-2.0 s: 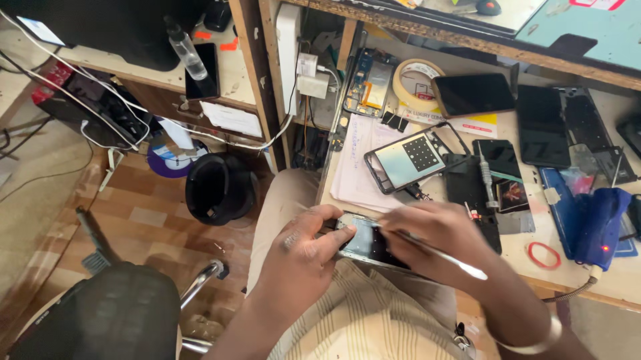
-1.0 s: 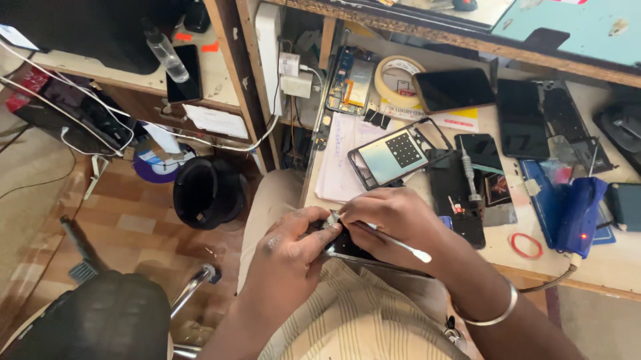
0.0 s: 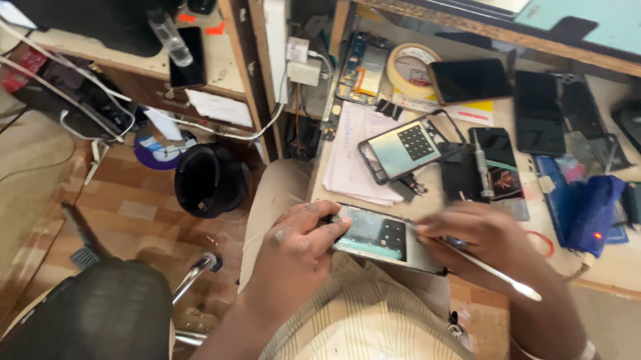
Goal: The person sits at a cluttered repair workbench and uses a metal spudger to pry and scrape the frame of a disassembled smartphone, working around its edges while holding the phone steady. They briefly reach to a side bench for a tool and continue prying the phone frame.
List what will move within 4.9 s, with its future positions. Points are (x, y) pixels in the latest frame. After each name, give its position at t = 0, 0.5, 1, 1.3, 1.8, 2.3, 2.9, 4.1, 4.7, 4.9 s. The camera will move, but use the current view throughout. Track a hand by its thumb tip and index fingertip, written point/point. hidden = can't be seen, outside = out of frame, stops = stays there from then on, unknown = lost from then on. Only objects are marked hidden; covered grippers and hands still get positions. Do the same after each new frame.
metal spudger: (480, 264) (498, 265) (454, 261) (439, 250) (546, 196) (478, 249) (456, 248) (452, 244) (438, 241) (452, 245)
left hand: (323, 246)/(345, 222) (324, 245)/(345, 221) (322, 250)/(344, 223) (324, 248)/(346, 223) (319, 252)/(341, 223) (317, 254)/(345, 221) (308, 245)/(337, 220) (324, 251)/(350, 222) stops
right hand: (425, 243)/(419, 231) (434, 244)/(430, 233) (412, 243)/(400, 230) (397, 237)/(386, 223) (529, 239)/(526, 208) (496, 265)/(487, 245) (481, 269)/(462, 246) (475, 265)/(457, 245) (470, 263)/(447, 241) (472, 265)/(454, 247)

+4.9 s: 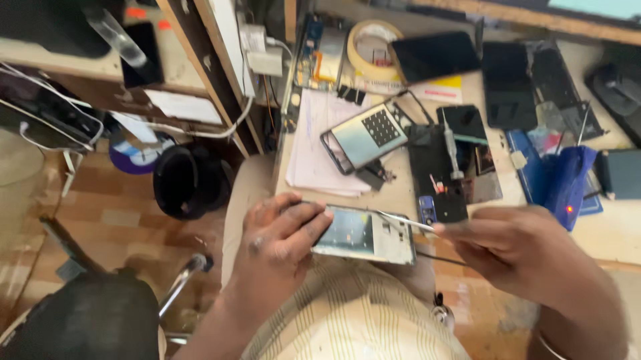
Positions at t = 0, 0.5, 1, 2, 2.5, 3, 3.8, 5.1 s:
metal spudger: (434, 229) (412, 224) (412, 224) (418, 221) (415, 224) (389, 218) (386, 213) (445, 221)
left hand: (306, 248)/(327, 214) (305, 243)/(327, 213) (305, 242)/(328, 210) (308, 243)/(331, 213) (308, 245)/(332, 216) (308, 242)/(331, 214) (311, 238)/(320, 221) (333, 240)/(320, 220)
right hand: (456, 248)/(436, 231) (441, 247)/(424, 233) (441, 247)/(424, 234) (440, 242)/(416, 223) (430, 244)/(409, 224) (419, 242)/(388, 223) (410, 232)/(385, 216) (466, 235)/(447, 217)

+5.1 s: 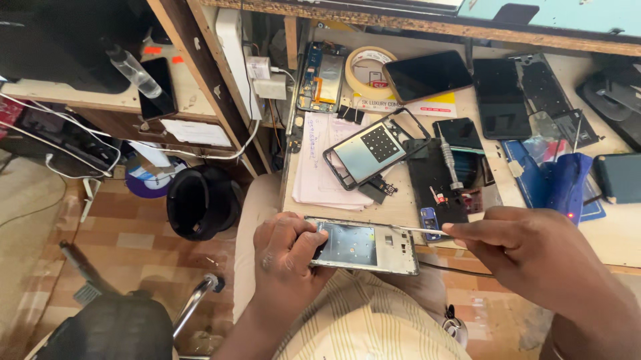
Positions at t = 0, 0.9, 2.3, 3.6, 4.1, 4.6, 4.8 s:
metal spudger: (444, 232) (470, 228) (477, 252) (478, 255) (447, 233) (439, 233) (463, 234)
right hand: (465, 245)/(445, 228) (500, 237)/(499, 221) (417, 241)/(422, 233) (422, 246)/(420, 232) (405, 238)/(413, 233) (397, 238)/(404, 234) (408, 235)/(414, 230)

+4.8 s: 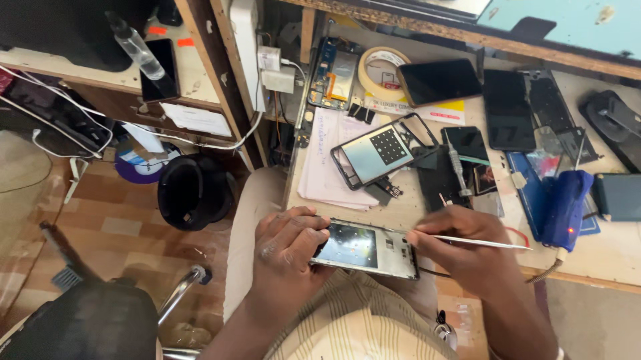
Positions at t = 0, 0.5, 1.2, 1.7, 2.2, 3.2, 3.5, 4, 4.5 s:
metal spudger: (464, 240) (449, 237) (406, 222) (407, 216) (429, 217) (389, 216) (404, 219) (392, 213) (379, 214)
right hand: (409, 238)/(415, 234) (400, 238)/(406, 233) (370, 229)/(381, 223) (367, 217)/(375, 211) (387, 229)/(394, 225) (357, 226)/(364, 220) (363, 229)/(373, 221) (354, 222)/(366, 217) (346, 222)/(356, 217)

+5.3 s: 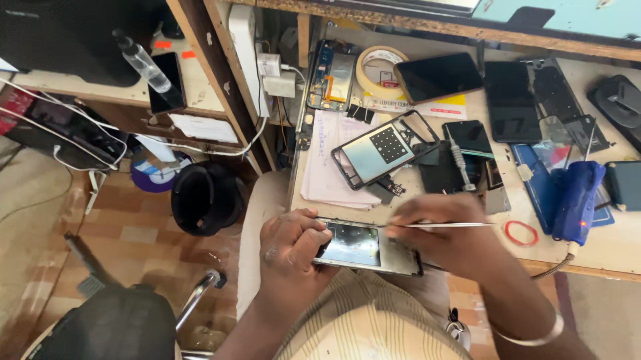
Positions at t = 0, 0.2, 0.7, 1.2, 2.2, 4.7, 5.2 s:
silver smartphone frame: (366, 247) (364, 247) (364, 247) (366, 247) (362, 246) hidden (377, 213)
metal spudger: (433, 225) (406, 217) (393, 218) (405, 214) (481, 222) hidden (481, 192)
right hand: (392, 235)/(400, 226) (373, 230)/(379, 222) (361, 231)/(366, 223) (367, 226)/(372, 219) (432, 232)/(432, 225) unknown

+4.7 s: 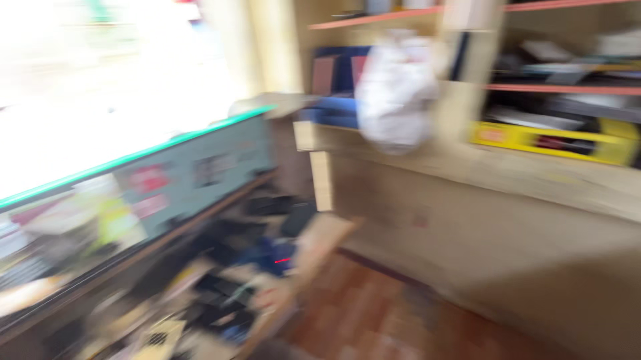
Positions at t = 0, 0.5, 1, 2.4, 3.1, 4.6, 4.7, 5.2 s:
white and orange toothbrush: hidden hidden hidden outside (243, 339) (246, 331) outside outside

